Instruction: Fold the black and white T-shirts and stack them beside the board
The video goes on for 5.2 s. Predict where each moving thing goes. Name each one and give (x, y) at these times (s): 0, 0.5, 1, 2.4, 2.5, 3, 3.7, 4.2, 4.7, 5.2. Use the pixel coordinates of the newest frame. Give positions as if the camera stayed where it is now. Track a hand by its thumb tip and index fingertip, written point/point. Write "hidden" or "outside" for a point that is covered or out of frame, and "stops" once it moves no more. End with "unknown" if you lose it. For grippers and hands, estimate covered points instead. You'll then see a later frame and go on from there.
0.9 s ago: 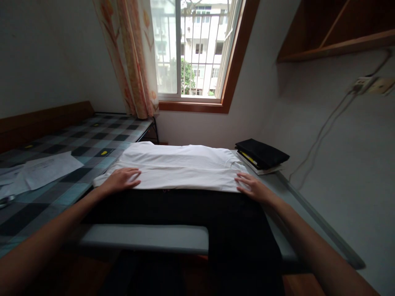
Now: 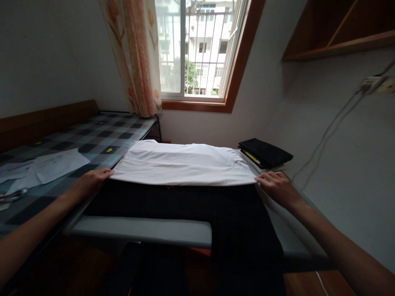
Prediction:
left hand: (105, 178)/(114, 177) (98, 175)/(101, 180) (98, 182)/(103, 184) (175, 179)/(176, 168) unknown
right hand: (262, 182)/(256, 181) (264, 185)/(260, 184) (264, 197)/(260, 197) (223, 179)/(222, 172) (223, 180)/(222, 172) (222, 180)/(222, 171) (235, 176)/(239, 168) (227, 180)/(226, 170) stops

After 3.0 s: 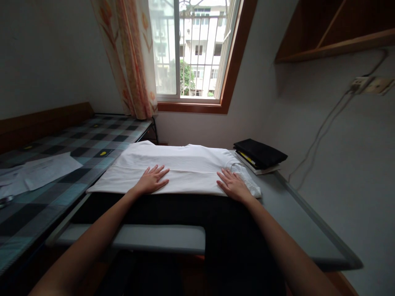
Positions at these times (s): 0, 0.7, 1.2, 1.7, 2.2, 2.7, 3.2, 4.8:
left hand: (168, 181)/(169, 170) (150, 173)/(149, 165) (170, 186)/(173, 176) (169, 184)/(171, 174) (167, 182)/(169, 174) (166, 181)/(169, 174) (166, 181)/(169, 174) (119, 187)/(128, 188)
right hand: (217, 182)/(217, 173) (230, 177)/(234, 169) (221, 182)/(221, 172) (221, 183)/(221, 175) (222, 182)/(221, 174) (221, 184)/(218, 177) (221, 184)/(219, 177) (255, 195)/(247, 193)

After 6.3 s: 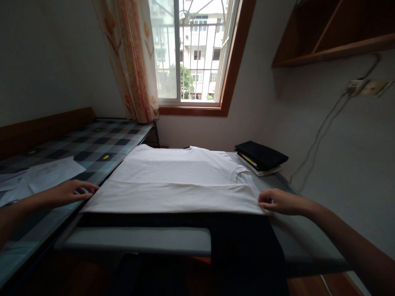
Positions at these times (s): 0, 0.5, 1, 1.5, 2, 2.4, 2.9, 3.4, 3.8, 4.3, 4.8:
left hand: (95, 194)/(98, 192) (177, 174)/(179, 171) (195, 177)/(196, 172) (194, 176)/(196, 172) (194, 176)/(196, 171) (193, 176)/(196, 172) (194, 176)/(196, 172) (193, 176)/(195, 172) (178, 156)/(181, 154) (183, 162)/(184, 160) (188, 156)/(187, 153)

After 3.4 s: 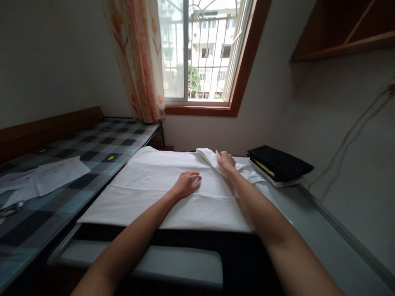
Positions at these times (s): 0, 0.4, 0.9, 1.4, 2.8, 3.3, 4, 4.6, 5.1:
left hand: (199, 183)/(202, 179) (184, 161)/(187, 159) (190, 168)/(190, 165) (195, 161)/(193, 157) (197, 151)/(199, 147) (196, 152)/(197, 152) (195, 151)/(197, 151) (190, 158)/(192, 157) (171, 154)/(172, 155)
right hand: (216, 155)/(217, 156) (215, 171)/(211, 173) (232, 171)/(234, 170) (233, 162)/(233, 160) (241, 157)/(240, 153) (240, 153)/(240, 152) (243, 157)/(242, 154) (242, 161)/(240, 159) (242, 161)/(240, 159)

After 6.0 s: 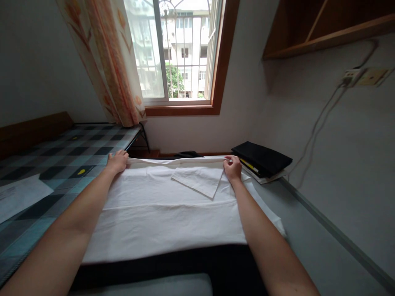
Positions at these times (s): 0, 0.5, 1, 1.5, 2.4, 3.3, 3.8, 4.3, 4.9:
left hand: (124, 163)/(130, 160) (104, 165)/(104, 164) (83, 148)/(84, 147) (71, 162)/(76, 161) (67, 199)/(66, 198) (54, 204)/(57, 201) (62, 218)/(66, 214) (82, 198)/(78, 197) (73, 201)/(74, 198)
right hand: (227, 161)/(224, 158) (227, 161)/(224, 159) (229, 160)/(226, 157) (236, 160)/(233, 158) (244, 192)/(242, 193) (248, 191)/(250, 194) (247, 194)/(244, 195) stops

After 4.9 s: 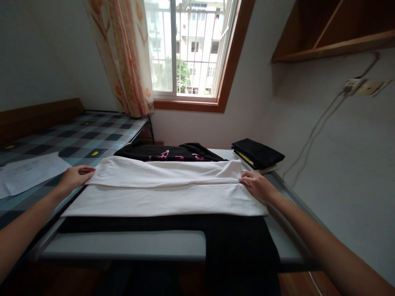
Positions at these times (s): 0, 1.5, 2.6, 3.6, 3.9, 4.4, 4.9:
left hand: (95, 173)/(95, 172) (191, 183)/(190, 183) (193, 184)/(191, 185) (193, 182)/(192, 182) (193, 182)/(194, 180) (156, 182)/(158, 182) (111, 186)/(111, 185)
right hand: (242, 182)/(239, 183) (212, 186)/(213, 187) (228, 184)/(230, 185) (235, 179)/(231, 178) (240, 176)/(236, 175) (241, 180)/(239, 183) (241, 184)/(239, 184)

